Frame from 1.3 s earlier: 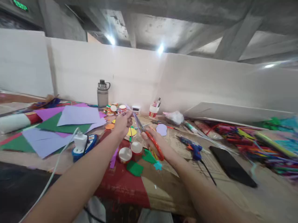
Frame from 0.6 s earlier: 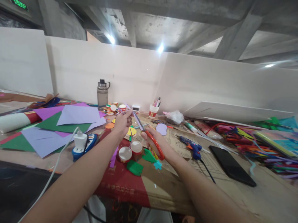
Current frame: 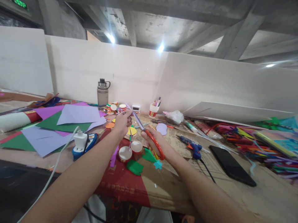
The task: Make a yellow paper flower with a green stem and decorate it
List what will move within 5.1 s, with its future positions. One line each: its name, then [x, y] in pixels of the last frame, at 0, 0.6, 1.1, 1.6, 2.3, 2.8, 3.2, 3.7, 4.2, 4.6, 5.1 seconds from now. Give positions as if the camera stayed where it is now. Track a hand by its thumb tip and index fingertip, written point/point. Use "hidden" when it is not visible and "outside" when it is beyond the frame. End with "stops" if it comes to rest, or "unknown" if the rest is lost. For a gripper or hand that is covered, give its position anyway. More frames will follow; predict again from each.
red and yellow scissors: [147, 136] [147, 136] [148, 135] [149, 136] [151, 141] [153, 143] [163, 144] stops
narrow lavender paper strips: [133, 113] [133, 113] [133, 113] [135, 115] [138, 120] [140, 122] [147, 123] [152, 128] [150, 130] [148, 123] [139, 122]
left hand: [134, 110]/[130, 113] [134, 109]/[130, 113] [135, 109]/[130, 113] [136, 109]/[132, 113] [142, 112]/[137, 113] [144, 114]/[139, 114] [150, 120]/[146, 120] [154, 129]/[150, 129] [154, 128]/[149, 129] [153, 126]/[151, 125] [142, 113]/[147, 115]
right hand: [139, 133]/[144, 137] [138, 132]/[144, 136] [138, 135]/[144, 139] [143, 134]/[145, 138] [152, 143]/[151, 140] [150, 136]/[151, 134] [154, 120]/[148, 121] [156, 122]/[150, 121] [156, 122]/[149, 125] [154, 124]/[154, 126] [160, 118]/[161, 121]

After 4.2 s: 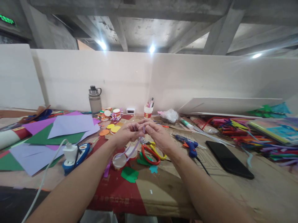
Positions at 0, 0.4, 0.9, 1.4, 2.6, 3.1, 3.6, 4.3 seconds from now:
narrow lavender paper strips: [140, 135] [137, 128] [130, 128] [136, 123] [139, 137] [141, 152] [145, 149] [147, 149]
left hand: [144, 133]/[140, 134] [143, 131]/[142, 129] [132, 118]/[138, 120] [133, 117]/[136, 119] [142, 124]/[147, 131] [151, 130]/[152, 140] [150, 131]/[153, 134] [152, 135]/[151, 139]
right hand: [145, 126]/[139, 130] [143, 129]/[143, 131] [150, 122]/[151, 124] [142, 127]/[144, 129] [145, 125]/[146, 122] [142, 127]/[142, 129] unknown

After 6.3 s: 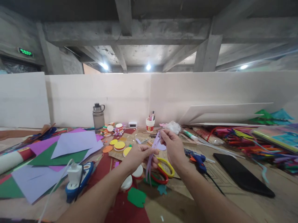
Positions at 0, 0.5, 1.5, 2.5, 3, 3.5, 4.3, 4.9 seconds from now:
narrow lavender paper strips: [152, 155] [133, 140] [148, 151] [127, 148] hidden hidden [96, 168] [96, 168]
left hand: [157, 149]/[158, 154] [132, 129]/[134, 132] [148, 138]/[149, 143] [139, 134]/[141, 135] unknown
right hand: [160, 131]/[159, 133] [166, 128]/[167, 128] [153, 134]/[150, 133] [133, 149]/[139, 155] unknown

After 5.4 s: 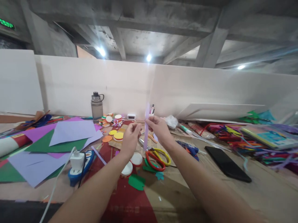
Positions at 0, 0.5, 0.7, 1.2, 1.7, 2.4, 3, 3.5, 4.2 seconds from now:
wider lavender paper strip: [147, 126] [145, 135] [144, 136] [141, 133] [142, 133] [136, 128] [139, 131] [143, 133] [142, 133]
left hand: [142, 124]/[142, 127] [148, 130]/[146, 131] [146, 128]/[142, 130] [141, 125]/[138, 129] [142, 127]/[139, 128] [141, 127]/[139, 130] [142, 131]/[144, 129] [143, 130]/[146, 135] [141, 128]/[142, 132]
right hand: [145, 119]/[146, 122] [147, 129]/[146, 127] [145, 131]/[144, 133] [146, 134]/[142, 130] [148, 129]/[144, 129] [144, 136]/[143, 138] [146, 136]/[143, 138] [145, 135]/[144, 137] [147, 131]/[147, 132]

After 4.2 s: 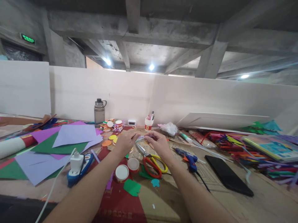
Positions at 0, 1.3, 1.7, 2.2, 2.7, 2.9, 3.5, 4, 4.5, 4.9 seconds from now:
left hand: [139, 134]/[140, 138] [141, 139]/[139, 139] [144, 142]/[141, 141] [143, 142]/[143, 141] [142, 139]/[142, 139] [142, 139]/[142, 139] [143, 140]/[143, 139] [144, 141]/[145, 140] [143, 140]/[144, 141] [142, 138]/[142, 142]

